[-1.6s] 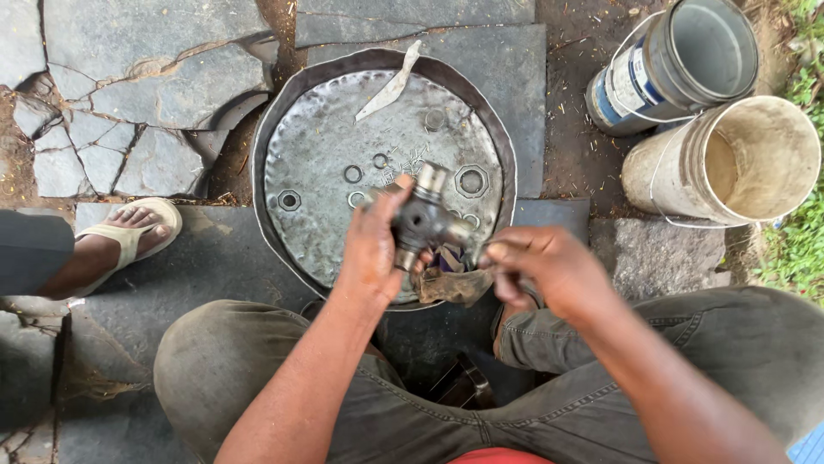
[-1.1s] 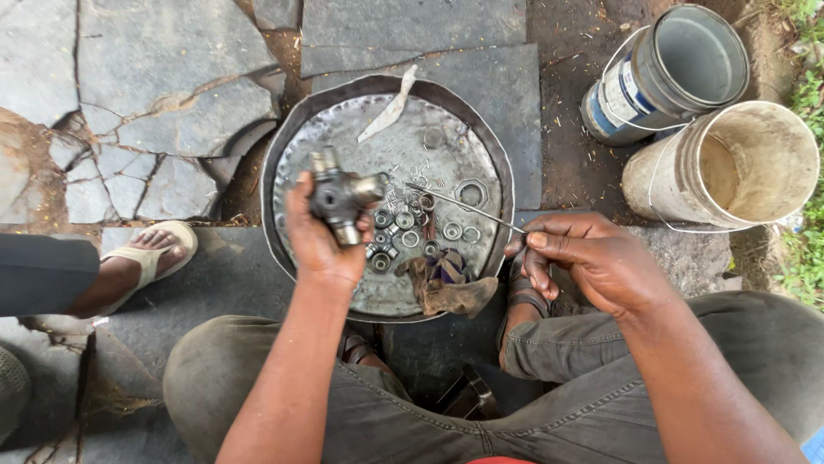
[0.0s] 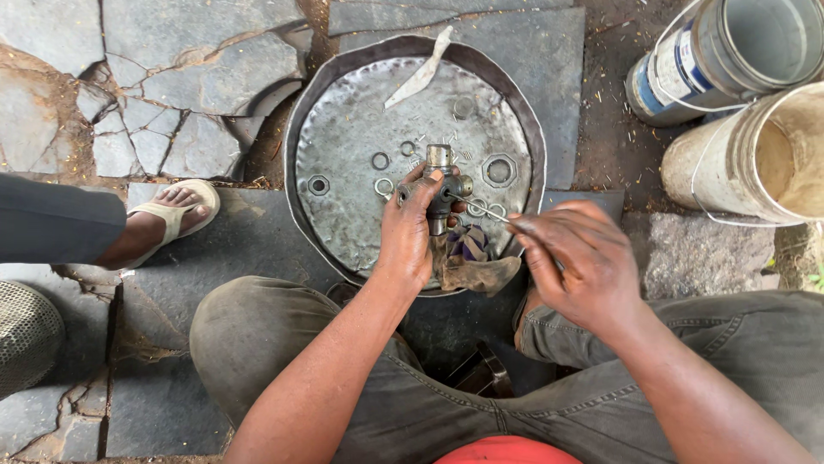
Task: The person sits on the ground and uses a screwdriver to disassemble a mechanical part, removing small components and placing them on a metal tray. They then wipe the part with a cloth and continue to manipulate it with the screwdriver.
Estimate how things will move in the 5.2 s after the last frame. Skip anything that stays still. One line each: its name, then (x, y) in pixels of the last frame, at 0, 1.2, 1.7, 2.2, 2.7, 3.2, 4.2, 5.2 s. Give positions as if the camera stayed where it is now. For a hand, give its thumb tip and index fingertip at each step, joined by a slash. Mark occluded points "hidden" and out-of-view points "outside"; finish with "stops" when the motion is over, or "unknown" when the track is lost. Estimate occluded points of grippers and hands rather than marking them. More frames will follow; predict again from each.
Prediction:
metal universal joint cross: (438, 193) (449, 208) (444, 204) (458, 219) (454, 217) (459, 220) (464, 220) (448, 203)
thin metal screwdriver rod: (496, 217) (470, 221) (505, 220) (512, 222) (519, 225) (527, 223) (519, 231) (499, 236)
left hand: (436, 177)/(438, 162) (437, 176)/(459, 189) (430, 177)/(447, 177) (455, 197)/(459, 187) (445, 191)/(458, 188) (448, 192)/(467, 198) (461, 195)/(468, 195) (449, 186)/(441, 175)
right hand: (523, 238)/(516, 219) (504, 256)/(489, 242) (507, 231)/(494, 218) (479, 277)/(471, 250) (511, 228)/(500, 216) (524, 223)/(510, 221) (511, 230)/(505, 224) (519, 251)/(495, 233)

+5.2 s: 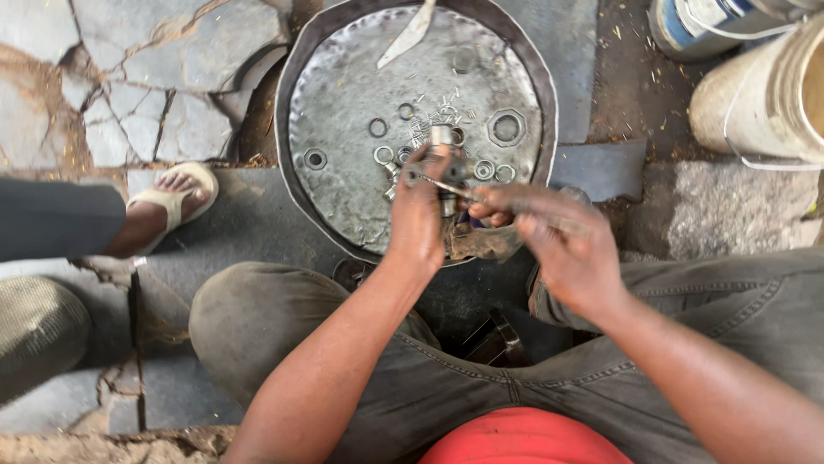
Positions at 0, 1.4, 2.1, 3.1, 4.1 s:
thin metal screwdriver rod: (496, 205) (492, 197) (469, 220) hidden (615, 199)
left hand: (443, 154)/(438, 142) (439, 153)/(440, 144) (454, 163)/(455, 153) (425, 150)/(453, 144) (431, 140)/(448, 172)
right hand: (517, 219)/(492, 201) (527, 190)/(499, 192) (491, 245)/(467, 228) (531, 158)/(505, 163) (600, 199)/(570, 181)

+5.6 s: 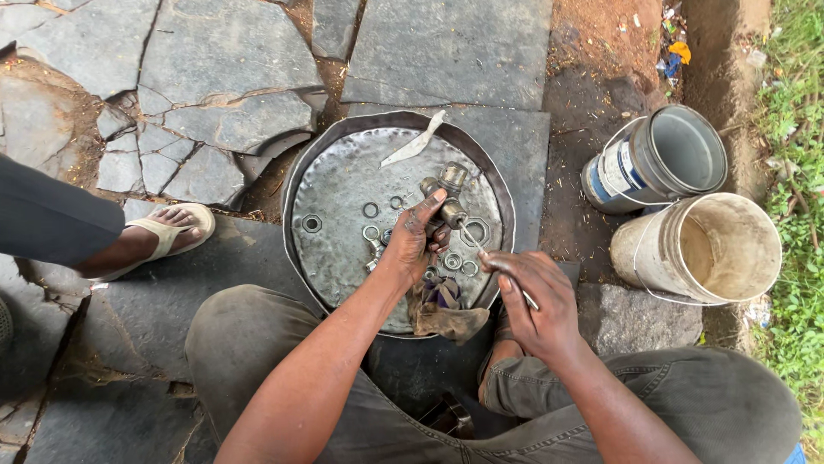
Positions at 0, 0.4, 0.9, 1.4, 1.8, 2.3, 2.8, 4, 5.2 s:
metal universal joint cross: (444, 198) (447, 205) (485, 250) (493, 279) (483, 266) (485, 278) (486, 293) (444, 226) (515, 261)
thin metal screwdriver rod: (498, 268) (507, 235) hidden hidden hidden hidden hidden (411, 197) (515, 198)
left hand: (442, 196)/(443, 214) (460, 218)/(450, 203) (494, 275)/(485, 236) (478, 289)/(499, 264) (470, 279)/(482, 244) (471, 287)/(487, 258) (468, 300)/(492, 281) (454, 220)/(449, 225) (546, 283)/(521, 251)
right hand: (500, 275)/(489, 258) (537, 236)/(513, 230) (533, 227)/(484, 229) (528, 220)/(473, 227) (486, 274)/(478, 250) (478, 279)/(470, 253) (482, 283)/(478, 271) (489, 261)/(484, 269) (531, 229)/(525, 228)

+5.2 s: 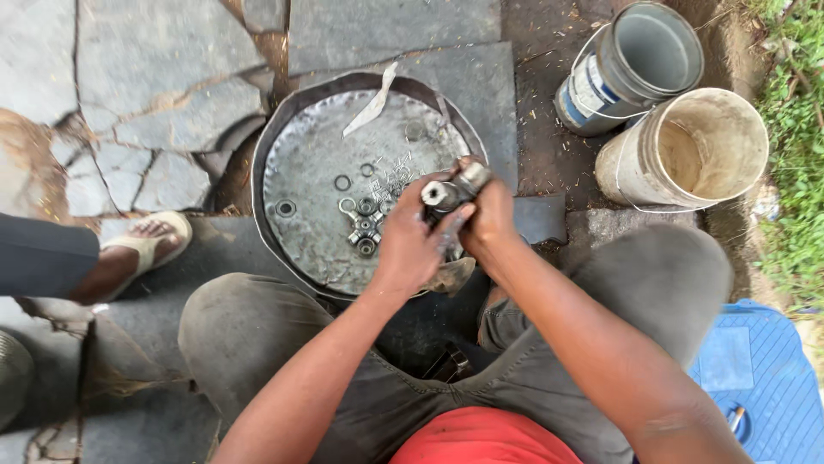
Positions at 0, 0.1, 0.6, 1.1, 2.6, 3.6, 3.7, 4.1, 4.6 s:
metal universal joint cross: (451, 195) (461, 206) (484, 233) (462, 236) (391, 247) (390, 241) (390, 242) (385, 269) (294, 188)
thin metal screwdriver rod: (451, 129) (446, 122) (453, 140) (453, 154) (407, 215) (402, 213) (402, 213) (417, 186) (432, 247)
dirty brown and purple cloth: (451, 273) (451, 273) (451, 273) (451, 273) (451, 273) (451, 273) (451, 273) (451, 273) (417, 260)
left hand: (472, 211)/(450, 182) (483, 227)/(457, 191) (490, 268)/(475, 228) (472, 265)/(453, 233) (366, 209)/(375, 207) (372, 201)/(380, 205) (372, 201)/(379, 207) (373, 224)/(376, 227) (272, 127)/(274, 135)
right hand: (470, 160)/(464, 161) (472, 169)/(467, 171) (474, 185)/(465, 195) (471, 182)/(461, 185) (442, 247)/(439, 255) (440, 255)/(435, 263) (439, 256)/(436, 263) (447, 233)/(436, 236) (439, 239)/(439, 245)

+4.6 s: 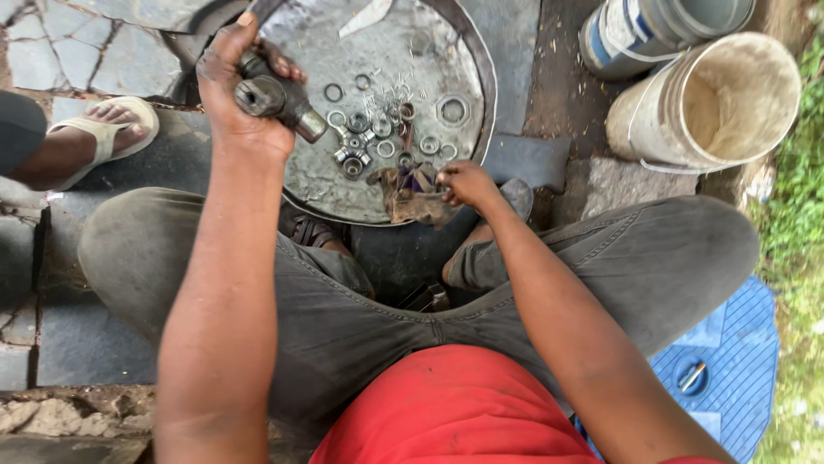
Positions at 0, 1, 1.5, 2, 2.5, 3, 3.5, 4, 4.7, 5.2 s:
metal universal joint cross: (276, 98) (374, 150) (381, 144) (393, 146) (368, 119) (364, 119) (367, 117) (388, 136) hidden hidden
thin metal screwdriver rod: (431, 182) (369, 1) (368, 16) (366, 30) (416, 128) (416, 135) (406, 147) (386, 145) (394, 166) (400, 170)
dirty brown and purple cloth: (416, 196) (392, 89) (383, 72) (406, 67) (351, 37) (341, 25) (353, 32) (386, 54) (393, 69) (402, 83)
left hand: (245, 20)/(249, 32) (374, 94)/(396, 89) (364, 79)/(391, 82) (398, 94)/(394, 90) (350, 65)/(356, 67) (338, 49)/(350, 63) (347, 52)/(348, 46) (380, 71)/(362, 59) (405, 90)/(386, 89) (415, 106)/(398, 100)
right hand: (439, 174)/(439, 180) (434, 89)/(425, 98) (436, 88)/(432, 94) (419, 130)/(420, 128) (446, 164)/(448, 167) (471, 174)/(472, 175) (450, 182)/(453, 180) (393, 152)/(404, 150) (394, 174)/(400, 169) (401, 174)/(394, 189)

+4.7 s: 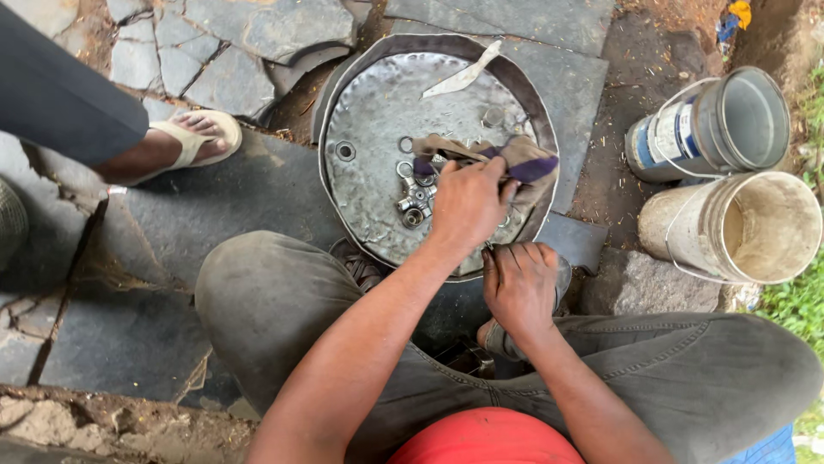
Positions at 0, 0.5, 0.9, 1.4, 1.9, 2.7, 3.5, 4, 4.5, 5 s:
metal universal joint cross: hidden hidden hidden hidden hidden (453, 205) (480, 250) (474, 214) (474, 221) (495, 205)
thin metal screwdriver rod: (489, 249) (491, 251) (492, 253) (493, 255) (493, 254) (586, 233) (553, 253) (537, 263) (533, 168) (535, 183)
dirty brown and purple cloth: (512, 166) (516, 179) (512, 176) (517, 180) (515, 178) (492, 123) (524, 200) (493, 143) (475, 146) (474, 144)
left hand: (516, 184)/(497, 179) (521, 200)/(505, 190) (513, 196)/(497, 190) (516, 197)/(500, 187) (514, 196)/(495, 189) (472, 143)/(475, 144) (515, 211)/(519, 200) (491, 157)/(493, 160) (473, 159)/(479, 165) (473, 160)/(475, 154)
right hand: (488, 256)/(495, 253) (485, 253)/(476, 265) (482, 256)/(486, 260) (484, 256)/(487, 263) (481, 253)/(479, 258) (602, 287)/(588, 290) (529, 254)/(533, 249) (551, 299)/(551, 301) (508, 204)/(498, 201) (519, 212)/(498, 214)

